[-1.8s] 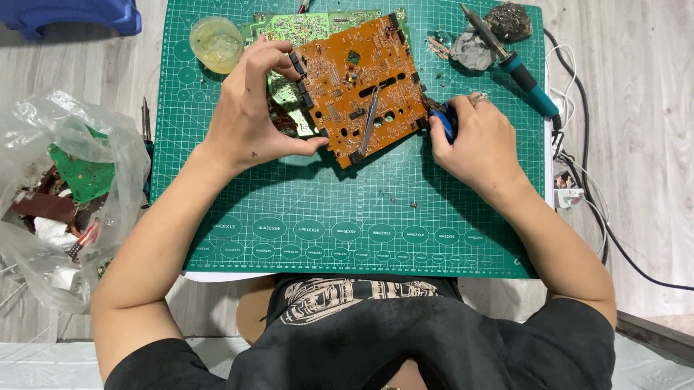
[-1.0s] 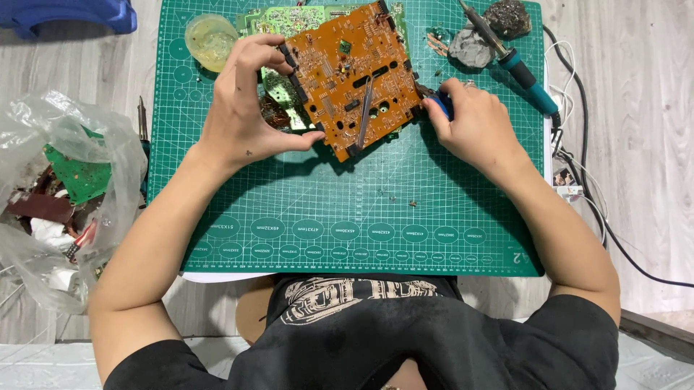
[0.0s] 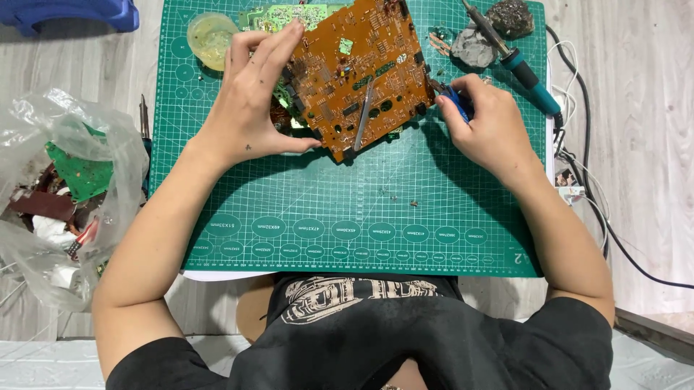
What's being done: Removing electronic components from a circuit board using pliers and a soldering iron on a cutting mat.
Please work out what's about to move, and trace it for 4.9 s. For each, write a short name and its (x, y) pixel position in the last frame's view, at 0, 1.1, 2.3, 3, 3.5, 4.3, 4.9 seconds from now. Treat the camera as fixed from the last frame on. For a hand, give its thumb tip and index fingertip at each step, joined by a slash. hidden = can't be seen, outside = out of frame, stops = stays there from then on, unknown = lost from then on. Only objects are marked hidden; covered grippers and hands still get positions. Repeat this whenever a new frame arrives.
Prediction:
blue-handled pliers: (452, 99) (436, 98) (451, 92) (459, 94) (455, 93) (455, 87) (453, 92)
left hand: (313, 138)/(303, 31) (337, 146)/(318, 47) (314, 137)/(305, 32) (313, 136)/(303, 31) (311, 129)/(312, 39) (314, 130)/(316, 43) (318, 130)/(316, 43)
right hand: (442, 100)/(455, 91) (438, 106)/(448, 70) (455, 106)/(451, 70) (463, 113)/(447, 72) (457, 115)/(442, 82) (457, 106)/(436, 70) (451, 103)/(450, 55)

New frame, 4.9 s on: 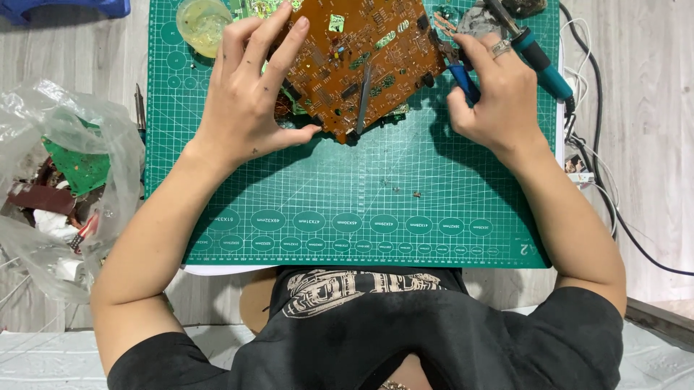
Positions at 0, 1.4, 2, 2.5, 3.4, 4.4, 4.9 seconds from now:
orange circuit board: (359, 57) (373, 80) (375, 83) (376, 85) (391, 95) (377, 84) (366, 78)
blue-handled pliers: (461, 75) (473, 71) (467, 75) (469, 79) (490, 124) (463, 97) (455, 98)
curved metal tweezers: (363, 100) (382, 129) (407, 155) stops
left hand: (316, 119)/(309, 24) (348, 143)/(338, 68) (349, 145)/(336, 61) (349, 148)/(335, 61) (332, 133)/(323, 37) (340, 120)/(301, 15) (321, 105)/(282, 4)
right hand: (459, 86)/(457, 33) (448, 70)/(453, 52) (444, 71)/(450, 72) (444, 77)/(458, 81) (491, 139)/(486, 106) (455, 99)/(469, 75) (450, 101)/(471, 79)

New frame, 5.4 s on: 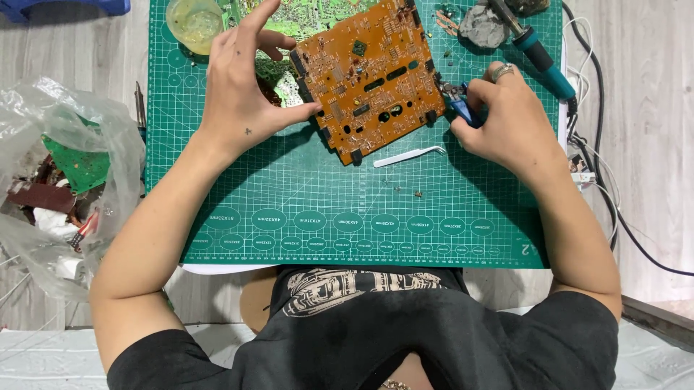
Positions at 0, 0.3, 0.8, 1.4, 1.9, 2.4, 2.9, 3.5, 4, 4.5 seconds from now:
blue-handled pliers: (460, 103) (471, 103) (473, 72) (459, 74) (467, 68) (489, 57) (491, 72) (476, 91) (456, 103) (453, 98)
right hand: (463, 120)/(480, 115) (473, 124)/(486, 116) (459, 99)/(475, 93) (453, 110)/(449, 92) (453, 110)/(444, 77) (474, 81)/(485, 66) (464, 88)/(473, 86) (438, 110)/(479, 113) (456, 118)/(467, 77) (450, 110)/(463, 74)

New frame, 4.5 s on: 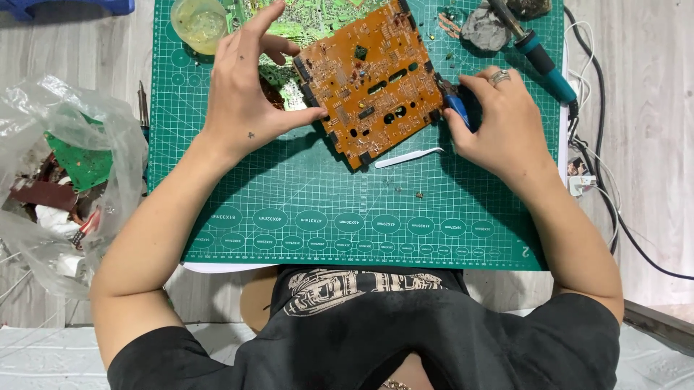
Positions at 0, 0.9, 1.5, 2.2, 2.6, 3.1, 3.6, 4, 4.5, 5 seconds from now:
blue-handled pliers: (454, 101) (451, 105) (449, 95) (459, 96) (477, 63) (453, 113) (426, 163) (412, 185) (410, 187) (447, 116)
left hand: (323, 106)/(285, 8) (323, 110)/(288, 13) (324, 109)/(289, 13) (323, 104)/(289, 12) (322, 106)/(287, 10) (323, 105)/(298, 10) (361, 135)/(376, 126) (374, 161)/(374, 159) (369, 165)/(370, 159) (334, 87)/(332, 83)
right hand: (452, 112)/(465, 77) (444, 112)/(466, 87) (446, 95)/(465, 87) (451, 93)/(466, 87) (485, 70)/(472, 81) (433, 113)/(437, 85) (403, 160)/(406, 123) (391, 177)/(390, 141) (392, 182)/(391, 148) (429, 112)/(435, 76)

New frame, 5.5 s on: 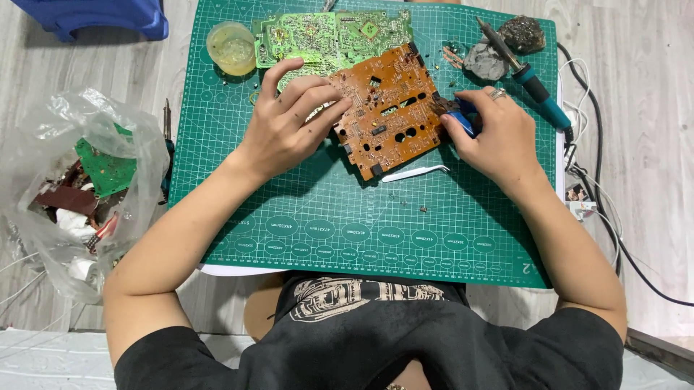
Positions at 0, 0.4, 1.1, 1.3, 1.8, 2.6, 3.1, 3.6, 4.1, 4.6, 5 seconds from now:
blue-handled pliers: (460, 115) (466, 116) (480, 122) stops
left hand: (342, 105)/(351, 97) (342, 108)/(345, 103) (353, 127)/(348, 123) (355, 128)/(348, 121) (377, 161)/(375, 173) (379, 175)/(369, 176) (382, 180)/(368, 181) (385, 181)/(376, 182) (383, 174)/(376, 177) (383, 204)/(361, 188) (378, 184)/(365, 183)
right hand: (448, 118)/(463, 96) (457, 118)/(465, 97) (422, 148)/(421, 144) (425, 148)/(424, 146) (403, 194)/(403, 183) (390, 195)/(389, 193) (390, 194)/(384, 198) (390, 193)/(383, 197) (397, 202)/(380, 195) (397, 194)/(385, 187) (399, 195)/(386, 188)

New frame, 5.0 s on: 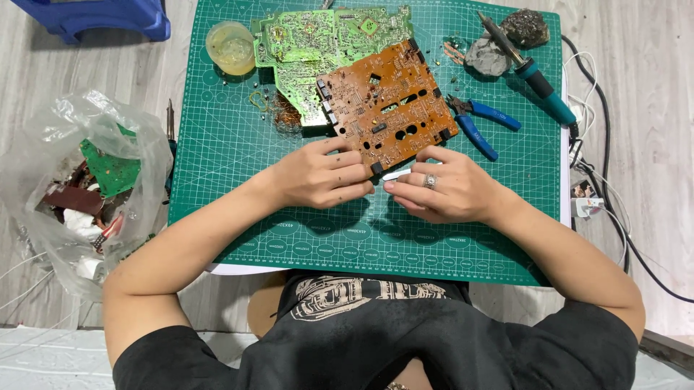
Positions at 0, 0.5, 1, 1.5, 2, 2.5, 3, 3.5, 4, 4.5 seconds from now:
left hand: (376, 183)/(364, 182) (374, 174)/(365, 177) (374, 173)/(368, 176) (370, 172)/(383, 175) (372, 169)/(386, 170) (369, 166)/(390, 163) (373, 167)/(397, 168) (373, 169)/(395, 166) (369, 179)/(394, 169) (369, 174)/(395, 171)
right hand: (398, 194)/(384, 186) (395, 192)/(383, 187) (398, 194)/(384, 187) (397, 190)/(383, 186) (397, 184)/(385, 182) (591, 267)/(586, 262) unknown

